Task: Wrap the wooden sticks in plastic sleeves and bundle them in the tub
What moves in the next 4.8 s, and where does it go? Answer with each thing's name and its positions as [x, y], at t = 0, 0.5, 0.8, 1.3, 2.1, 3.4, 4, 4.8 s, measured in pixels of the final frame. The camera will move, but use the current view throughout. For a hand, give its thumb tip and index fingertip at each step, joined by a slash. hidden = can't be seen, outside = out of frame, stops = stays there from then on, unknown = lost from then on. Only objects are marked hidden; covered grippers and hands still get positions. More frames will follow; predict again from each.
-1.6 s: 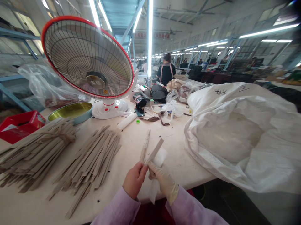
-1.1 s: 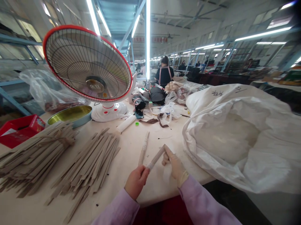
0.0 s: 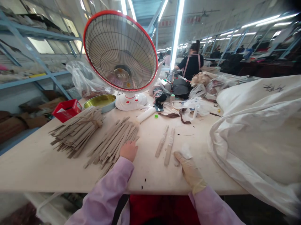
wad of clear plastic sleeves: [185, 153] [186, 155] [187, 152] [190, 148] [191, 151] [187, 159] [185, 158] [195, 150]
flat wooden stick: hidden [141, 136] [160, 149] [170, 156] [169, 160] [173, 142] stops
flat wooden stick: hidden hidden [155, 147] [162, 153] [160, 156] [159, 141] [165, 146] [175, 162]
left hand: [139, 147]/[138, 145] [137, 147]/[137, 146] [156, 157]/[155, 163] [163, 166]/[159, 170] [159, 170]/[156, 172] [159, 149]/[160, 148] [172, 158]/[167, 161] [170, 167]/[170, 177]
right hand: [176, 152]/[176, 152] [177, 150]/[180, 153] [180, 147]/[181, 150] [182, 145]/[183, 150] [180, 150]/[183, 155] [185, 151]/[181, 146] [177, 154]/[175, 151] [185, 147]/[185, 151]

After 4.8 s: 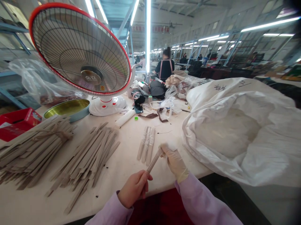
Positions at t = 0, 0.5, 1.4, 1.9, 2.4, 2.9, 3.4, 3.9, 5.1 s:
wad of clear plastic sleeves: [170, 148] [162, 153] [161, 157] [164, 152] [164, 153] [169, 154] [159, 151] [161, 143] [165, 149]
flat wooden stick: [153, 163] [155, 151] [152, 140] hidden hidden hidden hidden hidden hidden
flat wooden stick: hidden hidden [110, 155] [111, 152] [146, 157] [156, 156] [154, 143] [154, 140] [150, 144]
left hand: [150, 169]/[152, 179] [143, 166]/[139, 175] [154, 157]/[152, 160] [113, 155]/[115, 153] [137, 161]/[139, 160] [146, 168]/[146, 171] [144, 158]/[144, 165] [146, 152]/[146, 159] [107, 150]/[105, 145]
right hand: [161, 146]/[162, 150] [153, 153]/[154, 156] [159, 150]/[154, 147] [156, 152]/[158, 154] [161, 145]/[162, 149] [157, 152]/[157, 154] [153, 144]/[155, 151] [156, 137]/[158, 144] [157, 150]/[157, 151]

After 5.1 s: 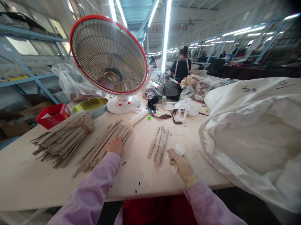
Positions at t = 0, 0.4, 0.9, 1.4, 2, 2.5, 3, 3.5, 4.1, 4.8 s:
wad of clear plastic sleeves: [178, 151] [178, 148] [181, 145] [175, 152] [174, 155] [178, 151] [174, 154] [173, 154] [169, 154] [169, 152]
handful of flat wooden sticks: [119, 136] [132, 134] [156, 160] [155, 157] [153, 152] [156, 143] [160, 142] [155, 143] [148, 147] [151, 148]
left hand: [121, 145]/[119, 140] [131, 140]/[129, 141] [162, 159]/[160, 165] [164, 161]/[160, 163] [159, 162]/[153, 165] [155, 152]/[154, 155] [164, 150]/[161, 152] [162, 153]/[159, 154] [155, 155]/[152, 157] [155, 156]/[153, 158]
right hand: [170, 150]/[170, 152] [170, 147]/[171, 150] [175, 139]/[177, 146] [165, 150]/[165, 153] [169, 147]/[169, 156] [172, 141]/[170, 142] [169, 146]/[165, 144] [169, 148]/[168, 145] [168, 150]/[165, 147] [160, 153]/[163, 158]

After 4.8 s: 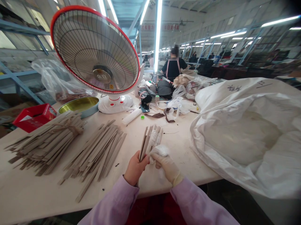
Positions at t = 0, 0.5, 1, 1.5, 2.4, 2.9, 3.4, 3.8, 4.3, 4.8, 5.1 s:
wad of clear plastic sleeves: [161, 152] [169, 146] [169, 146] [167, 148] [173, 149] [164, 152] [169, 153] [163, 157] [174, 149] [176, 146] [169, 154]
handful of flat wooden sticks: [143, 148] [140, 159] [145, 156] [148, 163] [138, 164] [145, 162] [148, 156] [149, 147] [150, 155] [151, 159] [152, 157]
left hand: [148, 156]/[146, 159] [146, 162]/[143, 166] [144, 161]/[146, 159] [140, 161]/[146, 155] [147, 163]/[146, 167] [151, 159]/[149, 162] [154, 154]/[152, 150] [153, 156]/[151, 159] [148, 163]/[148, 166] [146, 171]/[145, 171] [152, 166]/[151, 168]
right hand: [153, 153]/[156, 158] [162, 143]/[164, 148] [163, 144]/[163, 149] [160, 147]/[162, 151] [161, 149]/[163, 156] [160, 147]/[162, 155] [168, 139]/[165, 140] [164, 144]/[160, 142] [167, 145]/[170, 149] [165, 147]/[166, 150] [158, 154]/[159, 155]

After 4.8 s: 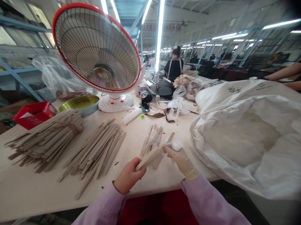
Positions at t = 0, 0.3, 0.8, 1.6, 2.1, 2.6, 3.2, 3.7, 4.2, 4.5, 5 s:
wad of clear plastic sleeves: [175, 146] [168, 153] [165, 152] [168, 153] [176, 155] [176, 152] [176, 148] [171, 151] [176, 149] [172, 155] [176, 158]
handful of flat wooden sticks: [150, 157] [152, 156] [147, 150] [154, 151] [153, 142] [153, 150] [155, 158] [154, 159] [159, 151] [162, 150] [157, 141]
left hand: [146, 170]/[144, 169] [151, 165]/[150, 166] [149, 161]/[146, 169] [154, 161]/[150, 167] [158, 149]/[158, 149] [156, 155]/[155, 160] [152, 163]/[152, 162] [155, 161]/[154, 159] [149, 161]/[145, 168] [153, 162]/[150, 169] [157, 147]/[157, 147]
right hand: [164, 146]/[166, 149] [157, 153]/[158, 154] [166, 146]/[165, 153] [167, 148]/[164, 156] [177, 144]/[171, 141] unknown

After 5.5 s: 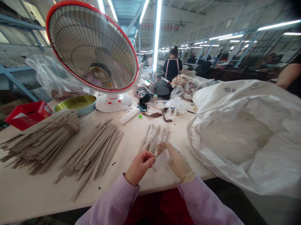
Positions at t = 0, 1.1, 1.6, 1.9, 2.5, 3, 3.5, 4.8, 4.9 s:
wad of clear plastic sleeves: [164, 157] [160, 153] [167, 147] [171, 148] [172, 153] [171, 152] [168, 156] [171, 147] [171, 146]
flat wooden stick: [113, 151] [113, 151] [119, 145] [150, 151] [159, 148] [160, 144] [160, 140] hidden hidden
left hand: [155, 159]/[153, 160] [144, 153]/[144, 156] [117, 152]/[118, 150] [138, 159]/[140, 151] [148, 161]/[148, 162] [151, 160]/[149, 167] [155, 153]/[155, 153] [136, 158]/[138, 158] [141, 162]/[142, 163]
right hand: [168, 143]/[163, 143] [151, 156]/[153, 158] [161, 145]/[162, 148] [165, 141]/[166, 146] [158, 150]/[160, 158] [162, 146]/[165, 157] [167, 149]/[164, 142] [163, 145]/[165, 149] [165, 144]/[167, 150]

